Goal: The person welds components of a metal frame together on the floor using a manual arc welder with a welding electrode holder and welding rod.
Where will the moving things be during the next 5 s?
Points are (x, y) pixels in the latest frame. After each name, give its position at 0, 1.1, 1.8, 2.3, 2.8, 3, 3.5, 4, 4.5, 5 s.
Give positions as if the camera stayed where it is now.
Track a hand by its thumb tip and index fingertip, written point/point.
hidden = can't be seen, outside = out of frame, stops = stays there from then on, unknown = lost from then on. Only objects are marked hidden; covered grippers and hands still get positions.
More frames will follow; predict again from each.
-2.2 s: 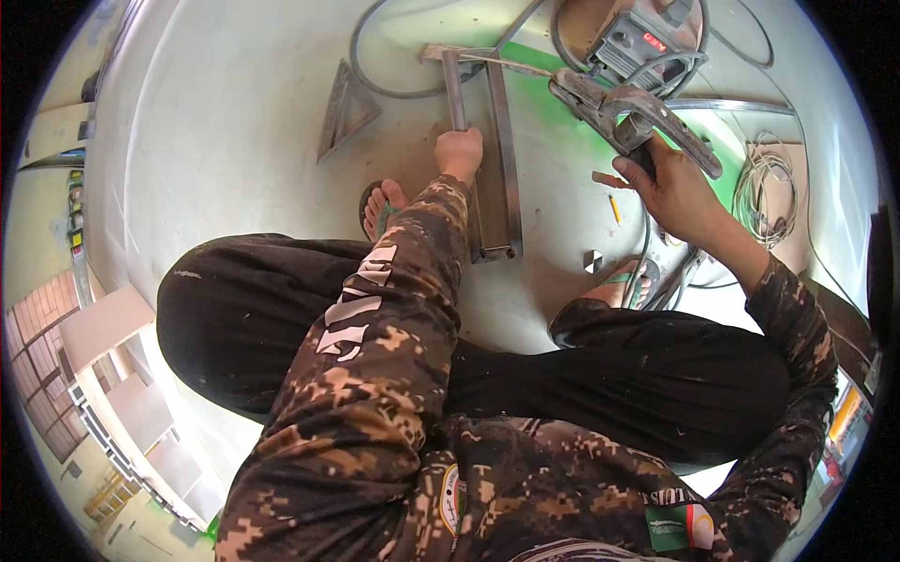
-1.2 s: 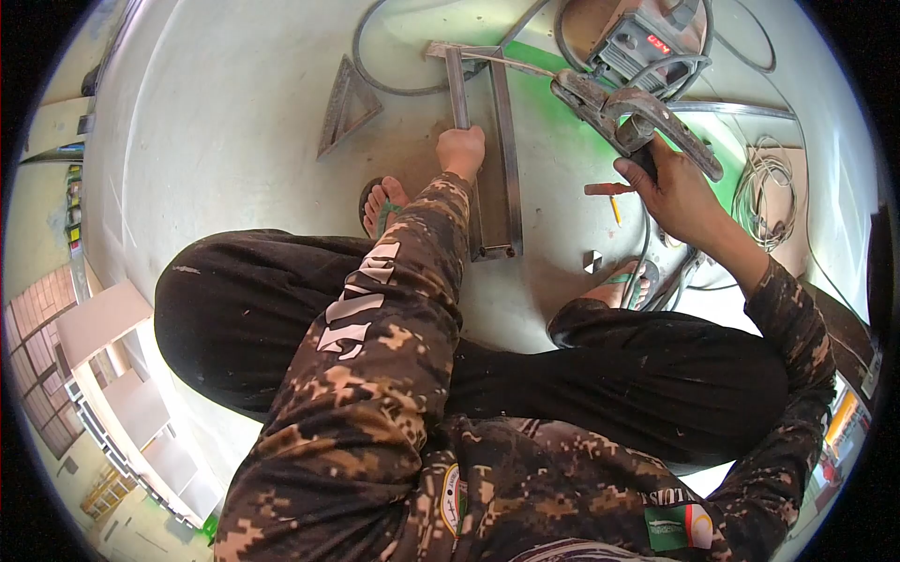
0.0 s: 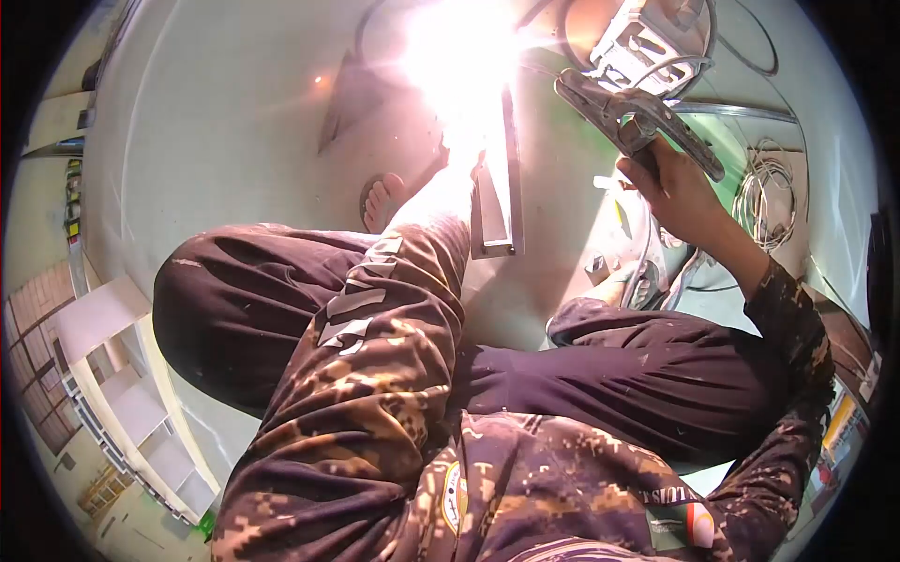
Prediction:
electrode holder with welding rod: (631, 117) (635, 116) (632, 116) (638, 115) (637, 116) (648, 120) (659, 129) stops
left hand: (479, 143)/(472, 146) (474, 126)/(470, 139) (478, 132)/(472, 146) (476, 126)/(471, 141) stops
right hand: (626, 163)/(638, 153) (625, 160)/(642, 151) (625, 161)/(634, 151) (629, 157)/(647, 151) (629, 162)/(646, 152) (637, 164)/(652, 157) (647, 173)/(663, 166) (646, 169)/(660, 161) stops

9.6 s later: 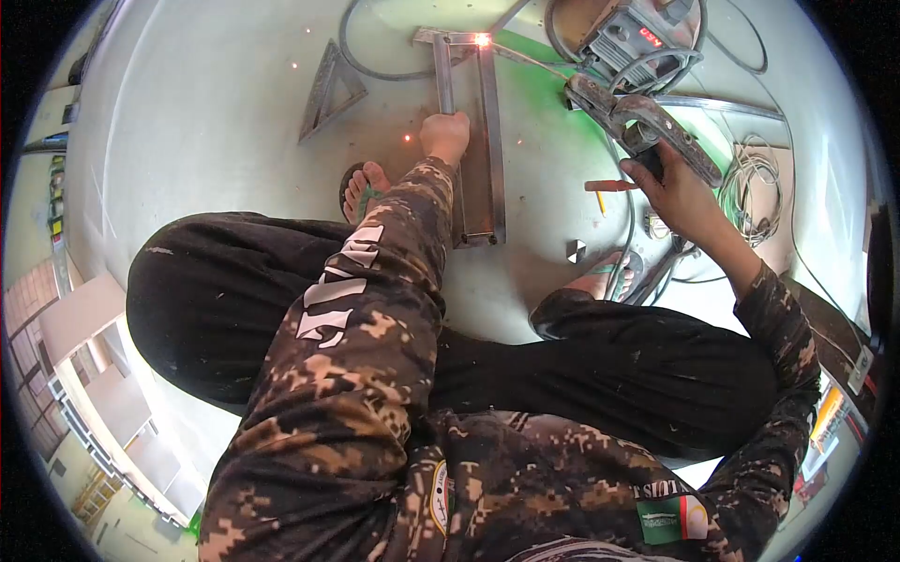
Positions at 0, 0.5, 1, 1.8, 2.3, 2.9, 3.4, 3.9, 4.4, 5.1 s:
rectangular steel frame: (470, 138) (471, 139) (473, 148) (471, 139) (477, 126) (481, 129) (485, 152) (483, 141) (481, 129) (474, 117)
electrode holder with welding rod: (636, 124) (634, 125) (635, 124) (645, 121) (656, 106) (656, 109) (658, 112) (668, 115) (673, 111) (686, 117)
left hand: (458, 117)/(451, 127) (458, 119)/(453, 127) (461, 111)/(451, 127) (461, 114)/(455, 127) (465, 103)/(463, 119) (472, 100)/(467, 115) (469, 109)/(468, 124) (473, 106)/(470, 121) (474, 106)/(471, 122) (517, 115)/(437, 96)
right hand: (630, 165)/(643, 151) (628, 166)/(640, 152) (629, 168)/(641, 153) (636, 154)/(647, 142) (648, 147)/(657, 134) (651, 153)/(662, 144) (655, 154)/(661, 145) (650, 152)/(661, 145) (659, 147)/(667, 143) (672, 147)/(676, 147)

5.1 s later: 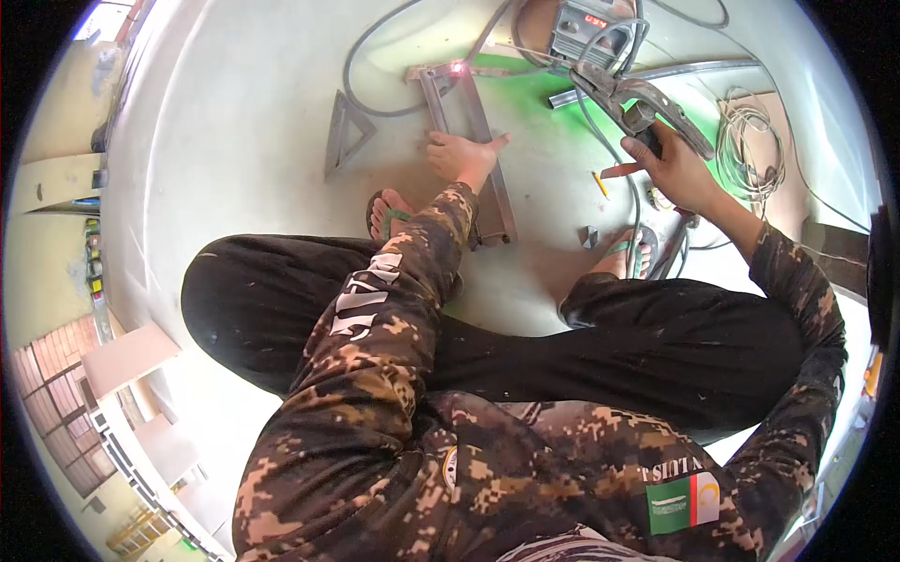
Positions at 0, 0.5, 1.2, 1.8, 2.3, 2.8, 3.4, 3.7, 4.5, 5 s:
rectangular steel frame: (464, 149) (463, 149) (459, 131) (411, 110) (436, 125) stops
electrode holder with welding rod: (637, 107) (662, 121) (658, 118) (666, 122) (655, 119) (635, 112) (629, 110) stops
left hand: (501, 139)/(428, 137) (495, 142)/(431, 137) (497, 137)/(420, 128) (433, 136)/(399, 82) (458, 151)/(423, 101) (457, 148)/(413, 108) stops
right hand: (628, 139)/(636, 136) (650, 154)/(656, 148) (648, 153)/(657, 152) (655, 156)/(660, 149) (643, 155)/(649, 152) (626, 146)/(627, 142) (622, 144)/(624, 141) stops

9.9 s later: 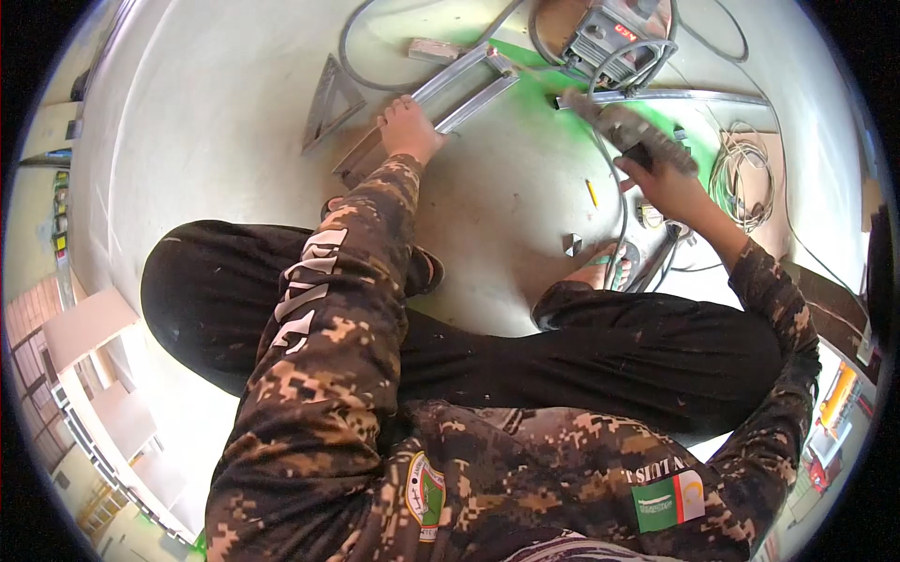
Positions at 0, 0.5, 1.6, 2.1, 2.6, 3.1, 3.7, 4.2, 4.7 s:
rectangular steel frame: (425, 114) (423, 115) (424, 115) (423, 115) (424, 114) (423, 114) (426, 112) (433, 109) (452, 114)
electrode holder with welding rod: (626, 129) (636, 115) (624, 127) (622, 128) (620, 128) (622, 126) (621, 131) (630, 125) (633, 112)
left hand: (444, 136)/(404, 96) (444, 135)/(403, 98) (442, 134)/(404, 96) (442, 135)/(404, 97) (444, 135)/(403, 97) (444, 136)/(404, 97) (444, 137)/(406, 97) (445, 138)/(406, 97) (476, 126)/(420, 112)

